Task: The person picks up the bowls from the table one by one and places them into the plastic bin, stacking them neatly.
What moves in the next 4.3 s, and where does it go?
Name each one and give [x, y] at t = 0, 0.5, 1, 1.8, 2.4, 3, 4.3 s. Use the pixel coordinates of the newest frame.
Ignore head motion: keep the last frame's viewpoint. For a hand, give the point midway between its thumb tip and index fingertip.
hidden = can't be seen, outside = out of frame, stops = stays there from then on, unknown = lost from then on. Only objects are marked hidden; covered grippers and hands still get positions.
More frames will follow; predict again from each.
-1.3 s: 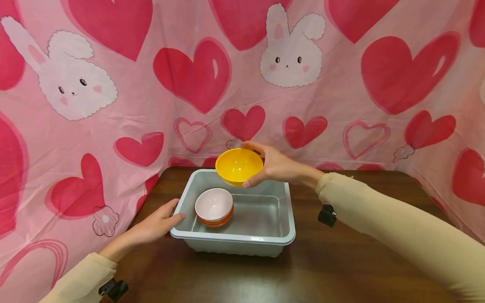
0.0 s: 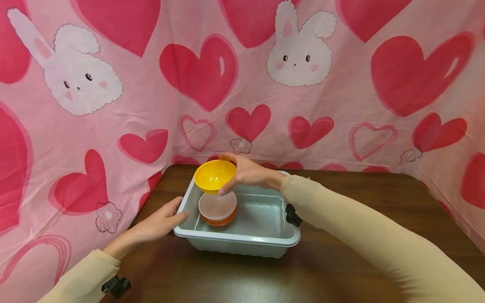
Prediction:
yellow bowl: [214, 177] [212, 183] [210, 187] [211, 196] [212, 200] stops
right hand: [217, 174] [215, 181] [213, 186] [214, 194] [215, 199] [217, 200] [217, 202]

